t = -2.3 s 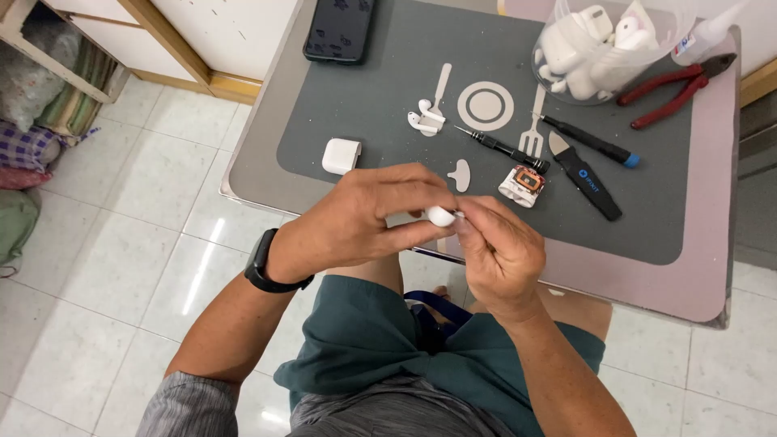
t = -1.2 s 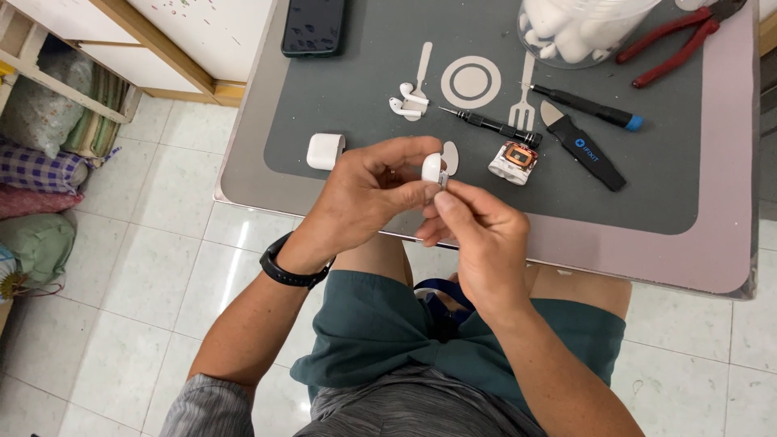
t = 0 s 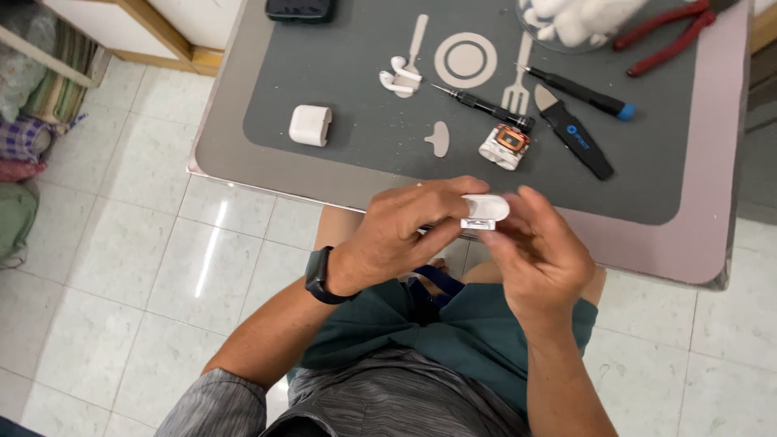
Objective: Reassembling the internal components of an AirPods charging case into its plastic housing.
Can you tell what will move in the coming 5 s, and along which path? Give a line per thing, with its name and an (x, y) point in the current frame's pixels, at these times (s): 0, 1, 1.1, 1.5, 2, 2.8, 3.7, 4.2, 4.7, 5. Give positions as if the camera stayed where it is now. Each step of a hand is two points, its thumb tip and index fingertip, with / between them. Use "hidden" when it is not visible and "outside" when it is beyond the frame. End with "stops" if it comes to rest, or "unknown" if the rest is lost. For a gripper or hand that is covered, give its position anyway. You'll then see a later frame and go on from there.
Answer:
white hinged AirPods case lid: (484, 210) (516, 342) (522, 331) (567, 274) (593, 243) (525, 191) (510, 167) (524, 152) (526, 165) (544, 175)
white inner case assembly with copper coil: (505, 146) (505, 146) (505, 146) (505, 146) (493, 151) (458, 132) (462, 145) (475, 133) (474, 140) (495, 143)
left hand: (468, 217)/(467, 218) (506, 330)/(524, 332) (511, 318)/(530, 318) (482, 156)/(500, 132) (484, 165)/(503, 114) (443, 132)/(456, 101) (450, 156)/(441, 134) (460, 158)/(462, 121) (472, 164)/(453, 136) (486, 172)/(466, 139)
right hand: (485, 226)/(520, 188) (516, 346)/(521, 338) (528, 328)/(524, 328) (561, 259)/(560, 285) (610, 224)/(595, 238) (540, 178)/(522, 193) (519, 153)/(511, 174) (534, 145)/(512, 161) (520, 161)/(532, 140) (535, 179)/(558, 134)

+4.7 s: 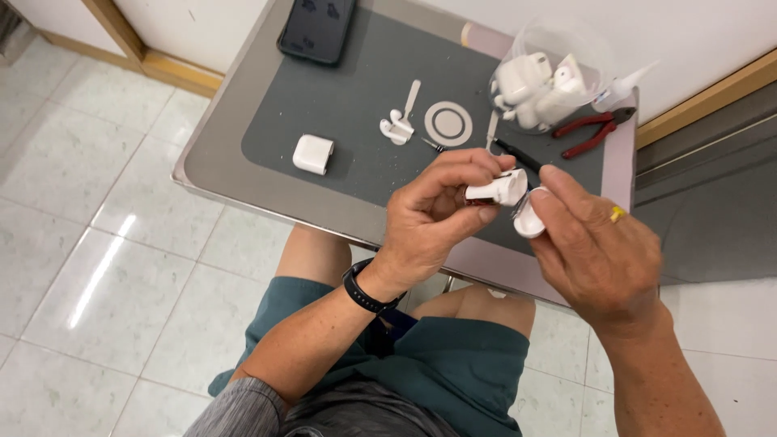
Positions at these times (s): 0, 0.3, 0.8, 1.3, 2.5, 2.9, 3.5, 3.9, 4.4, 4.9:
white hinged AirPods case lid: (531, 214) (549, 223) (555, 252) (556, 247) (606, 228) (591, 233) (615, 234) (617, 211) (608, 205) (624, 204)
white inner case assembly with copper coil: (498, 191) (516, 196) (519, 220) (520, 231) (544, 209) (539, 211) (549, 219) (547, 206) stops
left hand: (493, 208)/(490, 185) (503, 215)/(496, 189) (515, 243)/(504, 209) (518, 245)/(508, 227) (571, 225)/(561, 176) (562, 216)/(558, 185) (572, 224)/(571, 188) (567, 218)/(579, 186) (561, 218)/(571, 175) (567, 222)/(570, 165)
right hand: (526, 210)/(537, 197) (537, 225)/(566, 195) (553, 227)/(557, 234) (546, 223)/(560, 233) (580, 223)/(599, 206) (582, 217)/(591, 214) (587, 247)/(599, 218) (608, 235)/(601, 191) (604, 225)/(596, 192) (619, 222)/(615, 192)

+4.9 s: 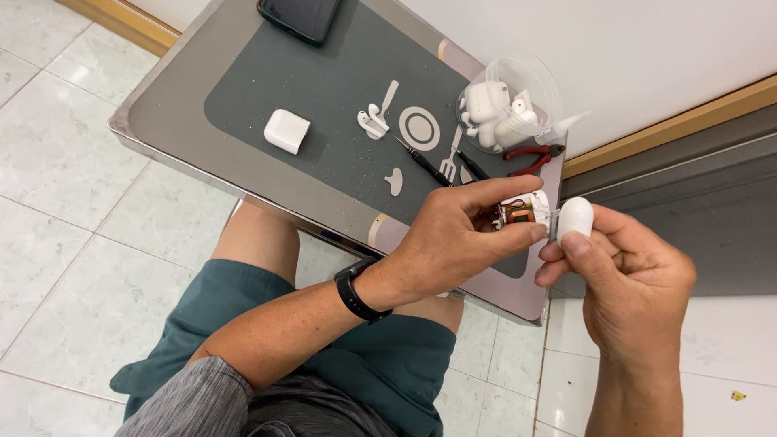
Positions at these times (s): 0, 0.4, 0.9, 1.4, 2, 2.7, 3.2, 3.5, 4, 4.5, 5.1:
white hinged AirPods case lid: (574, 221) (568, 223) (527, 236) (509, 244) (514, 241) (515, 243) (520, 260) (525, 265) (519, 272) (524, 279) (513, 279)
white inner case assembly with copper coil: (523, 211) (519, 210) (510, 209) (513, 216) (518, 216) (515, 215) (521, 230) (519, 235) (520, 244) (520, 250) (516, 251)
left hand: (537, 230)/(539, 182) (525, 228)/(529, 177) (502, 229)/(519, 182) (499, 229)/(522, 200) (501, 227)/(532, 200) (507, 229)/(529, 198) (513, 244)/(535, 217) (512, 251)/(535, 214) (515, 258)/(537, 235) (508, 263)/(535, 240) (503, 262)/(532, 240)
right hand: (570, 236)/(567, 211) (552, 241)/(562, 220) (525, 232)/(539, 229) (529, 235)/(522, 238) (529, 239)/(527, 237) (519, 244)/(528, 240) (518, 261)/(528, 253) (527, 267)/(534, 261) (518, 274)/(532, 268) stops

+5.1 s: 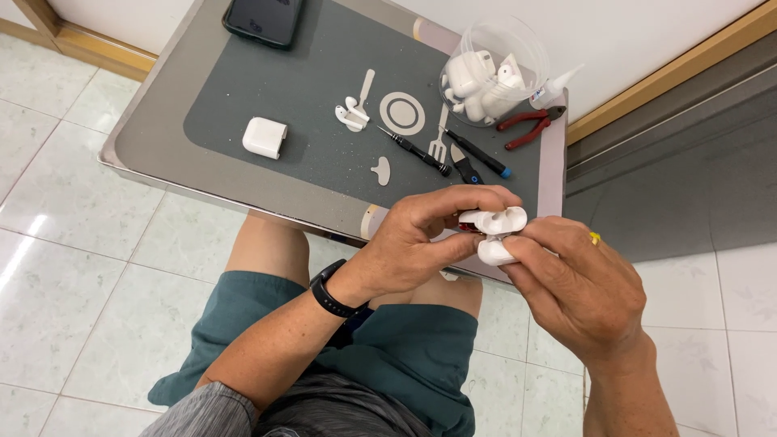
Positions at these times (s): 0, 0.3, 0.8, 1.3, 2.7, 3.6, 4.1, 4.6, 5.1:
white hinged AirPods case lid: (495, 250) (497, 251) (489, 257) (508, 249) (544, 242) (476, 174) (463, 180) stops
white inner case assembly with copper coil: (493, 221) (491, 225) (480, 222) (493, 218) (496, 235) (437, 181) stops
left hand: (482, 234)/(507, 206) (482, 238)/(505, 210) (482, 237)/(501, 207) (495, 234)/(514, 196) (506, 257)/(517, 200) (443, 180)/(447, 166) (438, 181)/(447, 165) (439, 190)/(446, 161) (441, 190)/(446, 161)
right hand: (506, 248)/(511, 242) (503, 248)/(508, 245) (493, 254)/(506, 253) (514, 246)/(522, 245) (538, 261)/(524, 246) (482, 176)/(454, 173) (465, 184)/(454, 164) (464, 185)/(459, 168) (465, 186)/(466, 168)

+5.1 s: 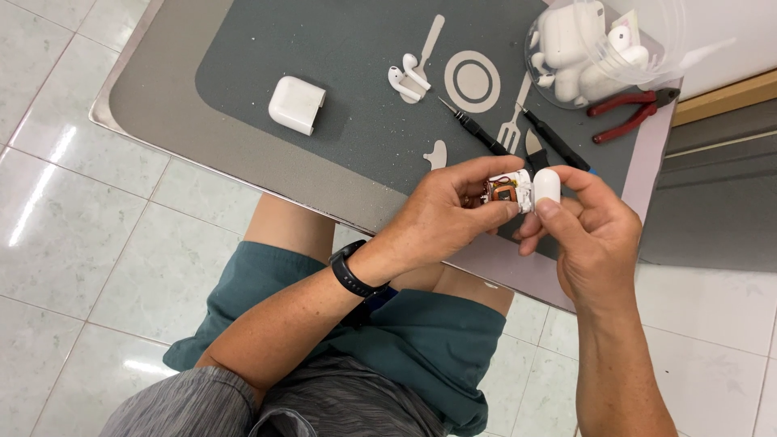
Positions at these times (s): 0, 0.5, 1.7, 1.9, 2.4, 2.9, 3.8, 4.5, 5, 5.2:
white hinged AirPods case lid: (546, 191) (543, 190) (540, 216) (533, 219) (534, 202) (541, 198) (544, 205) stops
right hand: (543, 201)/(545, 173) (544, 197)/(532, 176) (549, 214)/(553, 235) (555, 219)/(550, 231) (535, 197)/(535, 170) (538, 187)/(540, 168) (536, 196)/(543, 175) (539, 199)/(543, 182) stops

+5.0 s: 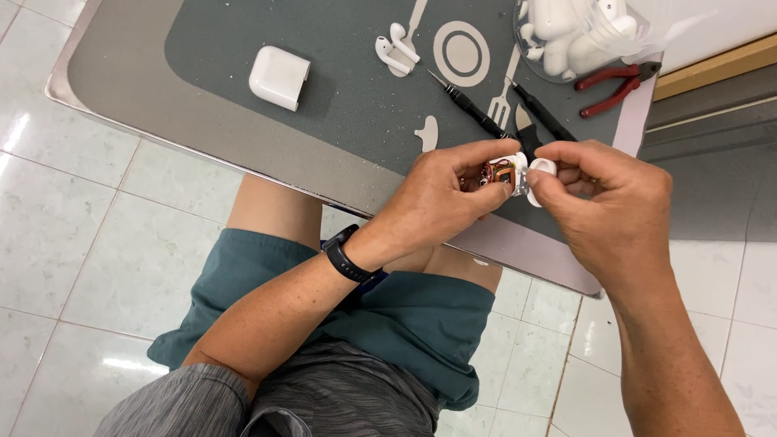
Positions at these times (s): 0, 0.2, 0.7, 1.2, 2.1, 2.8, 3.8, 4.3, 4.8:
white hinged AirPods case lid: (540, 182) (542, 180) (544, 181) (548, 175) (543, 164) (548, 167) (555, 185) (553, 184) (558, 201)
white inner case assembly with copper coil: (504, 176) (503, 174) (505, 176) (502, 173) (505, 156) (518, 159) (519, 181) (519, 179) (520, 187)
left hand: (508, 185)/(519, 148) (508, 182)/(519, 147) (508, 187)/(520, 152) (510, 182)/(519, 144) (508, 179)/(504, 155) (505, 188)/(497, 175) (514, 208)/(527, 155) (515, 215)/(530, 156) (508, 220)/(529, 158)
right hand: (534, 170)/(535, 158) (536, 170)/(539, 155) (537, 170)/(538, 157) (540, 163)/(545, 148) (541, 149)/(544, 133) (548, 152)/(546, 136) (552, 172)/(550, 160) (564, 179)/(559, 150) (568, 187)/(559, 177)

